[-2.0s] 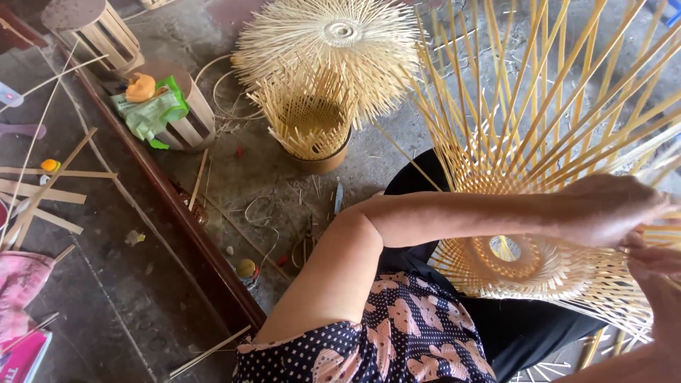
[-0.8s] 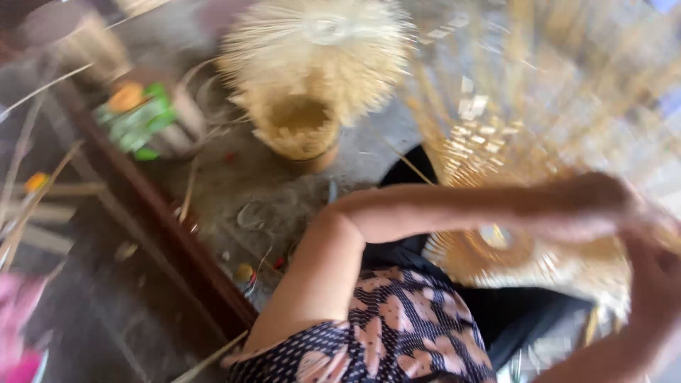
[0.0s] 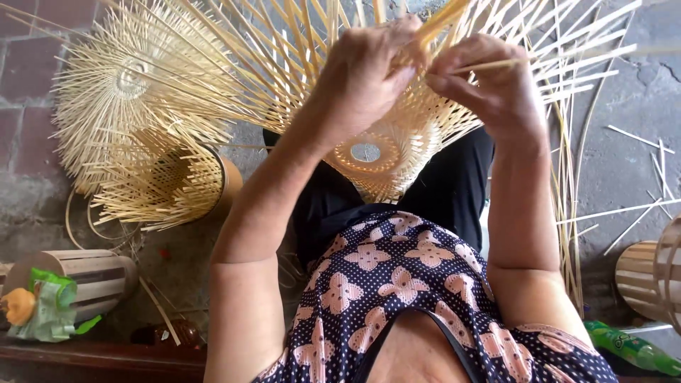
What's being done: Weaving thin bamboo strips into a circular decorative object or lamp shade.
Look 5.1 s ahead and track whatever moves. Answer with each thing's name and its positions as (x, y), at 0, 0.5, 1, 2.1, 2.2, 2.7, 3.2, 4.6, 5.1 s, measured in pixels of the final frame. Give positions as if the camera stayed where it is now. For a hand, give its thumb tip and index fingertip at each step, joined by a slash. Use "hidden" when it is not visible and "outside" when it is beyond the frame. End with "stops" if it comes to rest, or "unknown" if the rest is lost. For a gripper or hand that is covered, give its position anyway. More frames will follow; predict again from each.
large unfinished bamboo lampshade with long spokes: (375, 106) (377, 107) (379, 105) (336, 92) (337, 78) (361, 88) (362, 87) (349, 103) (339, 110)
left hand: (426, 66)/(420, 50) (420, 64)/(421, 47) (439, 67)/(434, 68) (448, 30)/(438, 37) (435, 6)/(422, 16) outside (403, 21)/outside (384, 40)/(374, 13) (374, 52)/(363, 31)
right hand: (433, 84)/(440, 79) (430, 80)/(437, 71) (438, 55)/(477, 17) (429, 63)/(440, 41) unknown

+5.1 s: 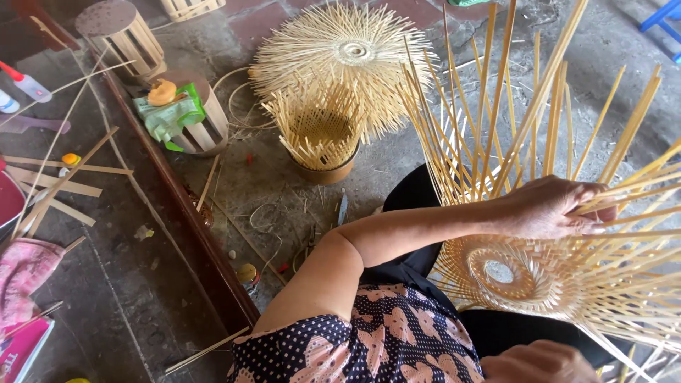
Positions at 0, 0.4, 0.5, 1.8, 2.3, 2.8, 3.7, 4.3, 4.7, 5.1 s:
large unfinished bamboo lampshade with long spokes: (524, 232) (527, 243) (523, 239) (580, 264) (567, 264) (558, 257) (518, 237) (513, 223) (527, 250) (538, 248)
left hand: (600, 233)/(607, 215) (595, 239)/(602, 229) (590, 237)/(592, 230) (603, 258)/(642, 228) (600, 267)/(599, 260) (582, 266)/(583, 256) (598, 281)/(583, 280) (611, 276)/(626, 279) (627, 294)/(668, 307) (605, 279)/(607, 270)
right hand: outside/(494, 369) outside/(468, 367) outside/(458, 361) (604, 269)/(614, 276) (603, 272)/(616, 284) (600, 280)/(611, 279) (602, 284)/(620, 285) unknown

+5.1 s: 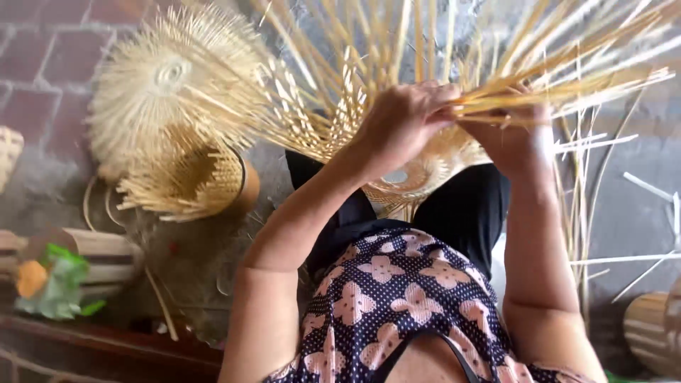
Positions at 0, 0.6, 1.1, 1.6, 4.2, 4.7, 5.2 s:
large unfinished bamboo lampshade with long spokes: (402, 128) (407, 128) (406, 126) (409, 127) (381, 131) (379, 127) (400, 129)
left hand: (459, 112)/(456, 102) (458, 124)/(455, 112) (467, 117)/(455, 117) (461, 113)/(469, 86) (418, 76)/(412, 54) (399, 82)/(394, 61) (402, 110)/(396, 95)
right hand: (459, 117)/(468, 110) (465, 142)/(470, 138) (476, 123)/(481, 112) (482, 146)/(487, 142) unknown

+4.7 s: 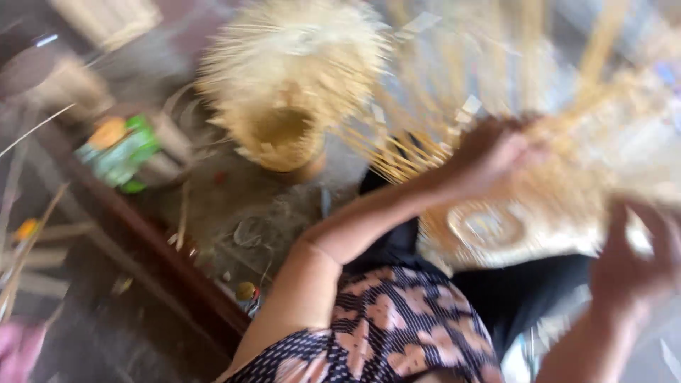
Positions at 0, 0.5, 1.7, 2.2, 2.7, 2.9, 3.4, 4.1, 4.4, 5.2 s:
large unfinished bamboo lampshade with long spokes: (500, 181) (533, 193) (539, 190) (537, 195) stops
left hand: (547, 154)/(551, 135) (538, 178)/(544, 163) (586, 166)/(583, 154) (569, 171)/(578, 147) (581, 190)/(585, 165) (573, 199)/(565, 193) (568, 195)/(577, 181) (558, 197)/(570, 202) (558, 188)/(567, 184) (570, 193)/(596, 191)
right hand: (631, 229)/(632, 215) (571, 182)/(614, 169) (574, 197)/(588, 200) (585, 196)/(596, 197) (597, 223)/(606, 217) (586, 190)/(592, 191) (595, 213)/(606, 213) (580, 186)/(637, 159) (587, 198)/(594, 198) (601, 198)/(613, 201)

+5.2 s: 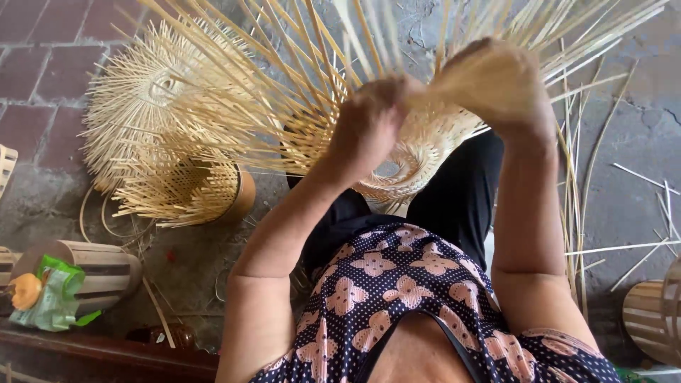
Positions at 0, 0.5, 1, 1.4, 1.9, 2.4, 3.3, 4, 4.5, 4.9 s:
large unfinished bamboo lampshade with long spokes: (385, 121) (387, 126) (385, 120) (381, 125) (386, 129) (390, 130) (389, 125) (386, 126) (381, 123) (371, 120)
left hand: (410, 98)/(420, 86) (416, 106)/(409, 102) (416, 103)/(426, 104) (428, 106)/(426, 82) (429, 119)/(433, 81) (432, 128)/(429, 109) (420, 104)/(413, 69) (426, 108)/(426, 105) (423, 110)/(427, 105) (418, 96)/(401, 75)
right hand: (435, 86)/(444, 82) (446, 117)/(461, 111) (417, 84)/(427, 83) (473, 118)/(474, 113) (466, 115)/(476, 106) (482, 127)/(493, 124) (452, 89)/(454, 79) (428, 90)/(439, 67) (428, 84)/(436, 74) (419, 91)/(432, 84)

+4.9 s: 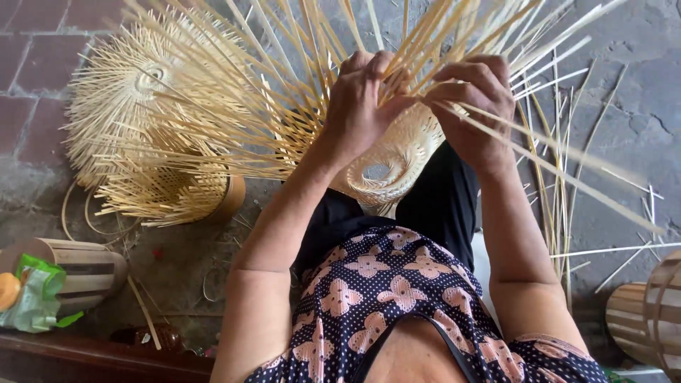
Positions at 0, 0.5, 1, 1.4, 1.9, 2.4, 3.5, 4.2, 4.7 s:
large unfinished bamboo lampshade with long spokes: (370, 123) (372, 126) (376, 125) (377, 125) (361, 132) (354, 132) (378, 134) stops
left hand: (416, 100)/(400, 79) (412, 101)/(406, 86) (410, 90)/(417, 91) (420, 98)/(422, 80) (429, 91)/(416, 45) (432, 94)/(432, 87) (419, 119)/(421, 73) (426, 104)/(420, 90) (424, 104)/(417, 78)
right hand: (418, 95)/(430, 89) (418, 94)/(426, 89) (427, 78)/(439, 77) (432, 83)/(435, 84) (437, 90)/(446, 91) (443, 91)/(441, 77) (462, 106)/(465, 104) (445, 84)/(454, 73) (441, 85)/(456, 83)

